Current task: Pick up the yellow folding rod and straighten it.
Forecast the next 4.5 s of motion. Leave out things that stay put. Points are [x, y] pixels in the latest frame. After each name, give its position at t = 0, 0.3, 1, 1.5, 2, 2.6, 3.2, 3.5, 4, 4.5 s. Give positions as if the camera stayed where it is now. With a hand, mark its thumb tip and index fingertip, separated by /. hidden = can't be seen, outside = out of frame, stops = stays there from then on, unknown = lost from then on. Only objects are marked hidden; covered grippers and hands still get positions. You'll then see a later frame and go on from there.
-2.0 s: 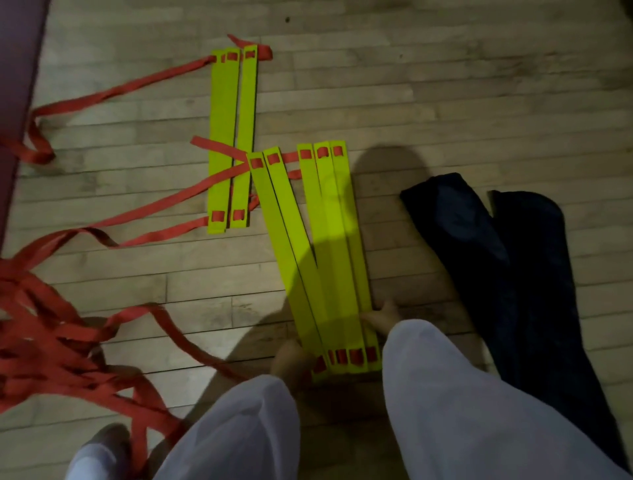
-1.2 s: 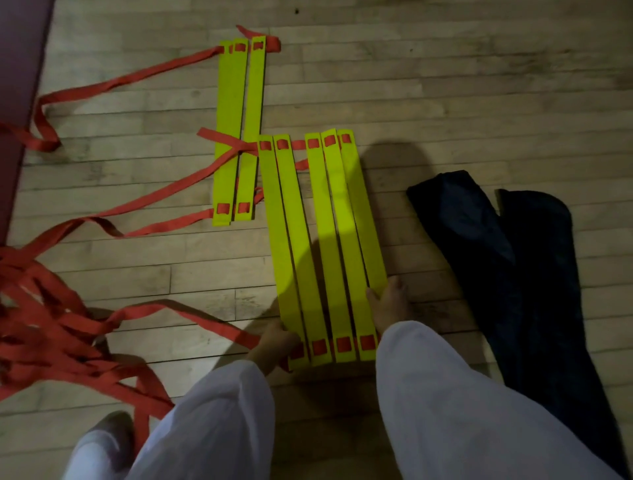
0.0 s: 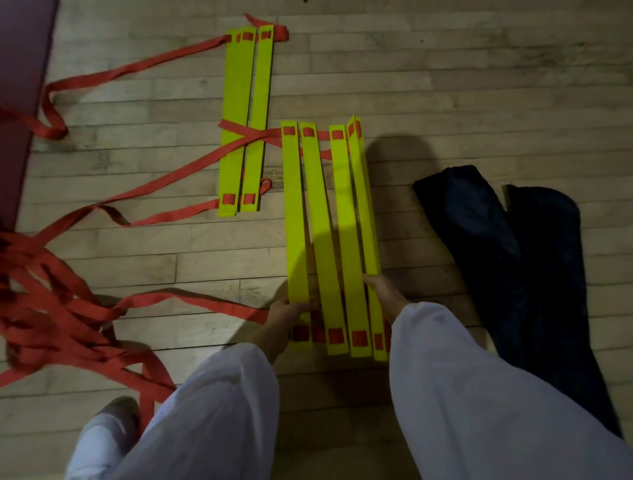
bundle of yellow folding slats: [331, 238] [334, 236] [332, 229] [329, 217] [309, 184] [405, 155] [487, 109] [325, 97] [96, 127] [301, 155]
long red strap: [67, 319] [67, 319] [67, 319] [67, 319] [67, 319] [67, 319] [319, 296] [258, 327] [268, 314] [264, 322]
left hand: [318, 308]/[311, 302] [324, 308]/[321, 303] [322, 282]/[325, 289] [308, 255]/[317, 282] [318, 301]/[334, 313] [322, 461]/[357, 329] [245, 382]/[301, 397] [224, 162]/[225, 180] [116, 50]/[131, 98] unknown
right hand: [362, 277]/[359, 281] [355, 261]/[360, 271] [332, 254]/[348, 268] [326, 241]/[331, 253] [298, 254]/[292, 283] [330, 247]/[319, 220] [444, 74]/[396, 203] [283, 286]/[297, 298] [237, 320]/[263, 309] [267, 218]/[309, 291]

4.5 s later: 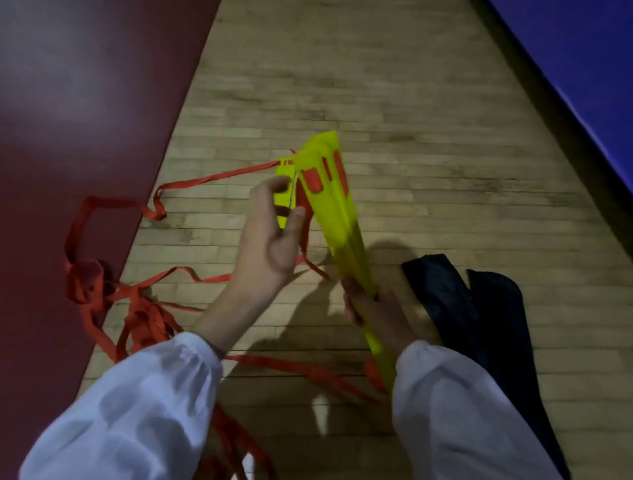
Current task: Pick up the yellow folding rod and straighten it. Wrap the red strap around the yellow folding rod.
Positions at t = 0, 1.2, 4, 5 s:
bundle of yellow folding slats: [351, 259] [395, 281] [392, 208] [447, 287]
long red strap: [287, 366] [294, 387] [310, 358] hidden
left hand: [301, 207]/[295, 181] [395, 394]/[384, 367] [443, 392]/[410, 434] unknown
right hand: [342, 279]/[350, 308] [409, 228]/[382, 275] [413, 230]/[394, 243] [412, 226]/[367, 228]

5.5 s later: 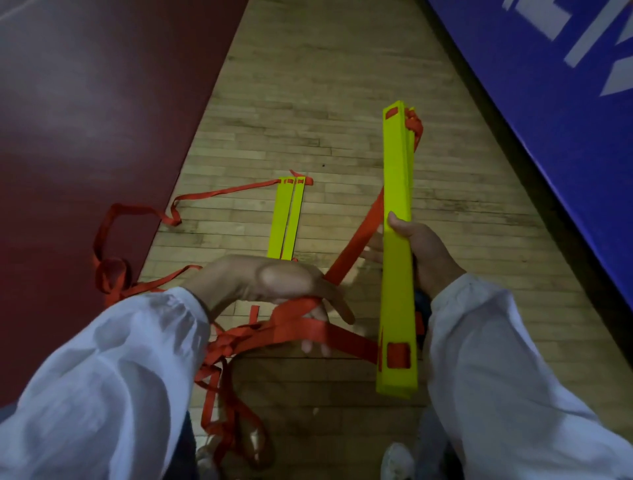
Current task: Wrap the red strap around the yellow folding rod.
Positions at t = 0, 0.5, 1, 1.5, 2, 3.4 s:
bundle of yellow folding slats: [398, 247] [402, 228] [387, 226] [377, 265] [375, 230] [383, 237]
long red strap: hidden [311, 336] [312, 344] [320, 356] [311, 335] [330, 336]
right hand: [381, 216]/[373, 218] [386, 206]/[414, 192] [395, 193]/[405, 185] [350, 244]/[342, 237] [355, 243]/[365, 215] [392, 181]/[368, 208]

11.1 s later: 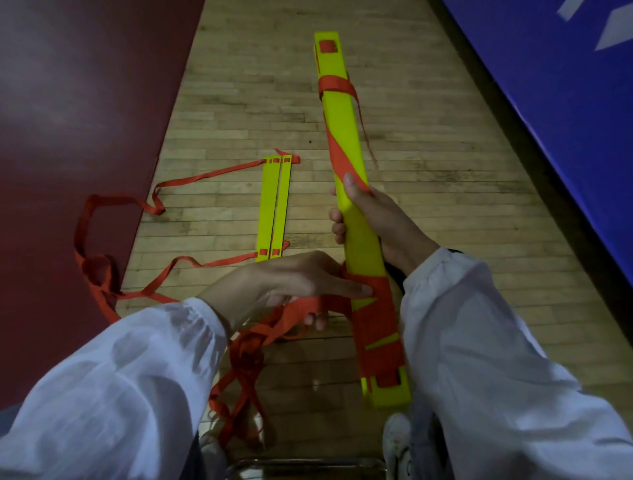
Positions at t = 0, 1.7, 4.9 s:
left hand: [372, 290]/[363, 300] [390, 287]/[359, 310] [382, 266]/[351, 307]
right hand: [341, 175]/[329, 191] [366, 162]/[338, 195] [357, 161]/[335, 209]

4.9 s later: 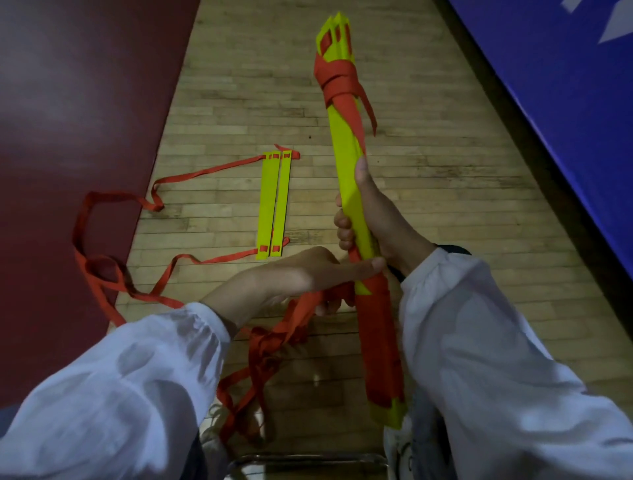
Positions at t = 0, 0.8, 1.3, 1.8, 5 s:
bundle of yellow folding slats: [358, 218] [364, 241] [358, 241] [356, 246] [354, 229]
left hand: [384, 262]/[353, 304] [396, 272]/[362, 302] unknown
right hand: [358, 155]/[336, 205] [350, 170]/[334, 194] [335, 179]/[329, 209] [331, 184]/[328, 211] [342, 169]/[330, 203]

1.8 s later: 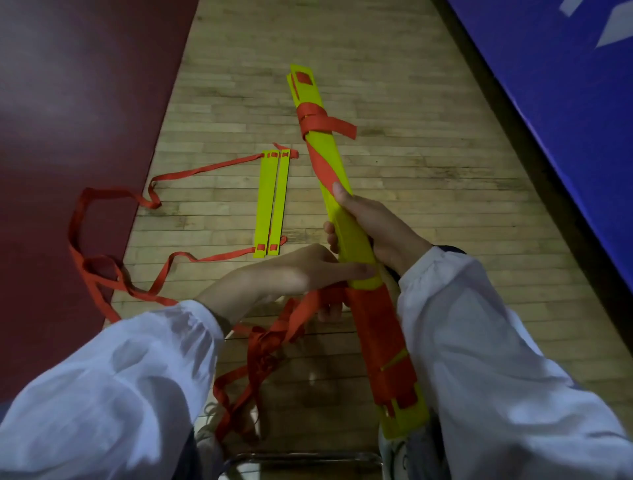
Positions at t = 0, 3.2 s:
bundle of yellow folding slats: [354, 245] [352, 229]
left hand: [377, 268]/[355, 307] [367, 262]/[339, 298]
right hand: [329, 184]/[326, 211] [341, 169]/[328, 203]

